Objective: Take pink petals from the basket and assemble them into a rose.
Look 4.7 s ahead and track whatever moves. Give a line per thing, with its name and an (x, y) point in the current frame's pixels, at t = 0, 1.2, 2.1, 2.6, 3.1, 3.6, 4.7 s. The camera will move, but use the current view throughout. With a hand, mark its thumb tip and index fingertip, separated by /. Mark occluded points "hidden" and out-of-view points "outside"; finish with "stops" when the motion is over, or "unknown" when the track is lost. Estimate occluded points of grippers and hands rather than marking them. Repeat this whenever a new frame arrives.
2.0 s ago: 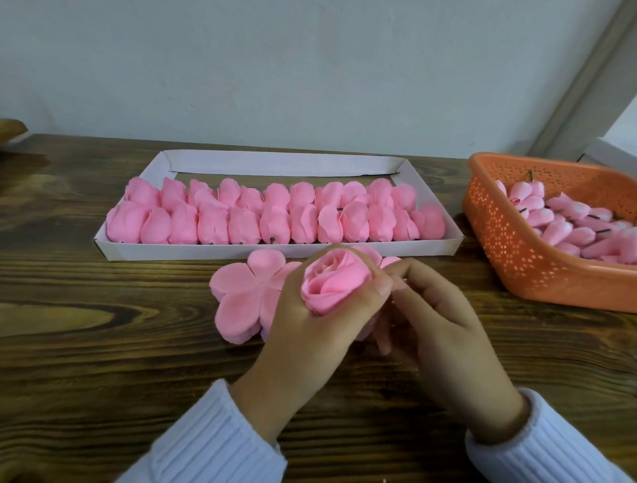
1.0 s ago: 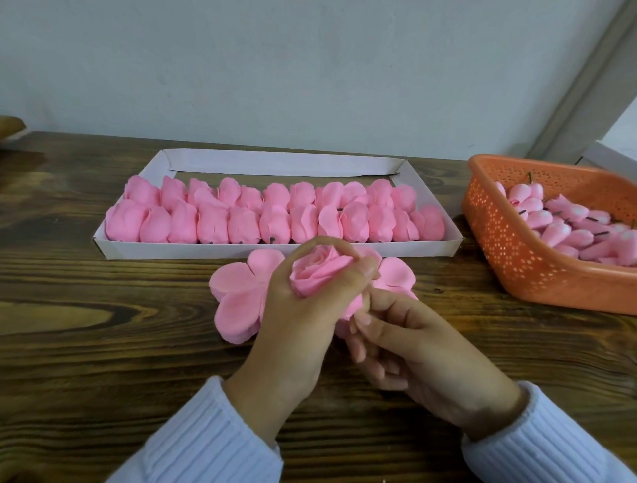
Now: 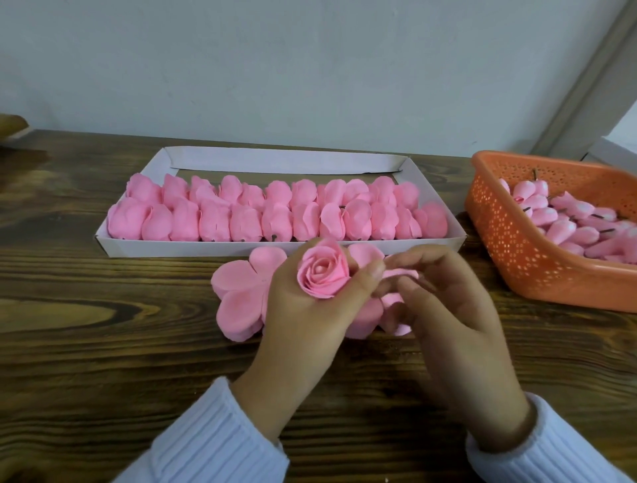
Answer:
pink assembled rose: (323, 270) (362, 291) (359, 288) (367, 296) (339, 285) (322, 276) (348, 289)
left hand: (387, 269)/(364, 273) (423, 305)/(398, 276) (421, 308)/(391, 280) (415, 314)/(389, 287) (398, 283)/(394, 283) (381, 273)/(371, 255) (411, 290)/(417, 279)
right hand: (395, 286)/(392, 267) (388, 293)/(379, 281) (396, 291)/(378, 285) (384, 310)/(377, 314) (370, 283)/(358, 310) (355, 301)/(354, 327) (369, 303)/(322, 277)

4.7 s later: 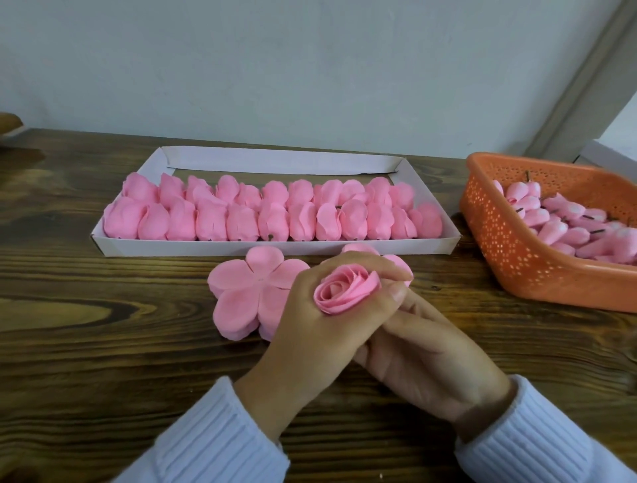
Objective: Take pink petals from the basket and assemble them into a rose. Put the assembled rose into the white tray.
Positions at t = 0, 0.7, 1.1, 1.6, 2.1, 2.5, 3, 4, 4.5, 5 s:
pink assembled rose: (345, 289) (343, 289) (342, 294) (336, 292) (338, 292) (342, 293) (344, 293) (332, 284) (324, 283) (429, 159)
left hand: (407, 290)/(413, 279) (394, 282)/(415, 275) (394, 283)/(413, 284) (394, 279)/(411, 265) (399, 283)/(415, 265) (398, 285)/(413, 275) (393, 280)/(414, 276) (340, 249)/(368, 244) (348, 251)/(354, 242) (334, 247)/(315, 208)
right hand: (366, 302)/(319, 277) (369, 279)/(319, 283) (365, 288)/(316, 276) (370, 292)/(324, 273) (365, 305)/(328, 273) (362, 309)/(325, 282) (360, 295)/(327, 284) (326, 308)/(330, 269) (317, 316)/(307, 283) (431, 142)/(435, 170)

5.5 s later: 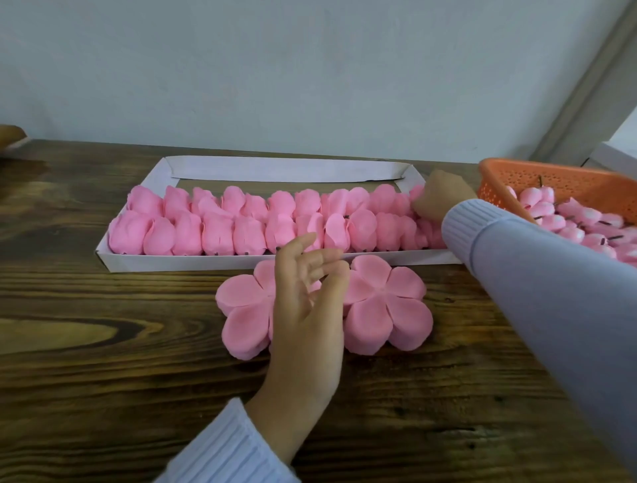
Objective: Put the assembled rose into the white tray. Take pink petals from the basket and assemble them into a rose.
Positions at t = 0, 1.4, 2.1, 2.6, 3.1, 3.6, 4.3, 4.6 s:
pink assembled rose: (418, 195) (431, 206) stops
pink five-petal layer: (382, 294) (382, 294) (382, 294) (382, 294) (382, 294) (378, 288) (383, 273) (379, 282)

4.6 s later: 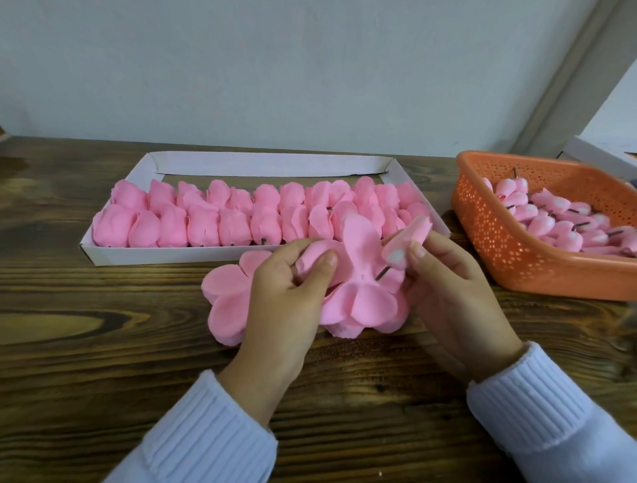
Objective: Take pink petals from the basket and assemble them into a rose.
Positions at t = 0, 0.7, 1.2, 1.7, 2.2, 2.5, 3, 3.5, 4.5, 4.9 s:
pink bud core with stem: (406, 243) (392, 259) (407, 242) (427, 235) (453, 220) (405, 242) (424, 244) (401, 256) hidden hidden
pink five-petal layer: (362, 271) (358, 274) (378, 265) (386, 256) (404, 234) (363, 268) (362, 271) (358, 268) (375, 276) (377, 284)
pink five-petal layer: (358, 297) (355, 314) (351, 287) (357, 289) (322, 269) stops
left hand: (329, 254)/(341, 239) (353, 257)/(334, 246) (338, 235)/(316, 227) (338, 285)/(358, 254) (364, 263)/(357, 234) (371, 250)/(395, 244) (361, 278)/(383, 261) (362, 277)/(392, 260) (397, 319)/(366, 205) (350, 244)/(330, 193)
right hand: (408, 241)/(381, 248) (391, 267)/(369, 252) (405, 247)/(386, 251) (425, 234)/(405, 240) (453, 215)/(442, 228) (408, 245)/(381, 248) (406, 250)/(400, 238) (381, 258)/(385, 246) (370, 286)/(369, 258) (359, 294)/(346, 266)

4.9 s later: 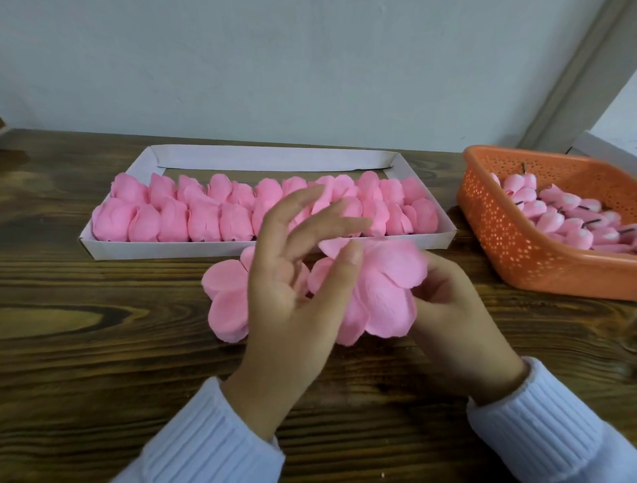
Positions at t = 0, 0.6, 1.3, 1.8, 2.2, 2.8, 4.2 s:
pink bud core with stem: hidden (363, 301) (353, 297) (368, 317) (378, 304) (399, 282) (378, 299)
pink five-petal layer: (380, 281) (365, 302) (353, 299) (368, 319) (378, 306) (391, 282) (378, 300)
left hand: (355, 241)/(335, 188) (424, 298)/(405, 222) (390, 296)/(368, 232) (404, 313)/(387, 203) (421, 326)/(404, 236) (391, 285)/(374, 250) (413, 319)/(394, 224)
right hand: (363, 292)/(350, 263) (352, 318)/(320, 276) (373, 276)/(361, 261) (353, 296)/(347, 282) (381, 270)/(390, 281) (411, 242)/(425, 255) (405, 271)/(398, 278)

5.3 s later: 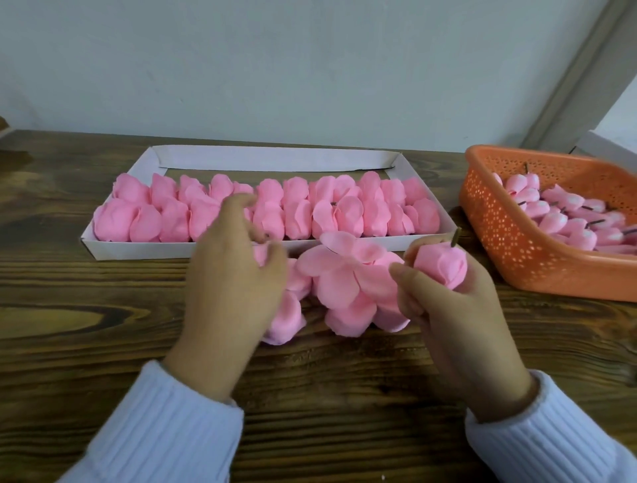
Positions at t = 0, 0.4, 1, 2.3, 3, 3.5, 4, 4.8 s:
pink bud core with stem: (440, 266) (435, 268) (434, 269) (373, 310) hidden hidden hidden (378, 301)
pink five-petal layer: (440, 267) (435, 269) (434, 270) (373, 313) hidden hidden hidden (378, 303)
pink five-petal layer: (284, 287) (284, 287) (257, 281) (363, 275) (371, 287) (380, 287) (412, 264) (375, 258)
left hand: (274, 239)/(259, 193) (219, 256)/(224, 252) (217, 249)/(221, 257) (358, 225)/(334, 269) (361, 238)/(340, 193) (378, 264)/(376, 243) (418, 340)/(419, 248) (357, 253)/(386, 301)
right hand: (393, 273)/(404, 273) (391, 272)/(395, 275) (386, 272)/(392, 278) (337, 327)/(351, 357) (342, 329)/(374, 351) (344, 339)/(359, 300) (352, 327)/(355, 306) (335, 315)/(357, 318)

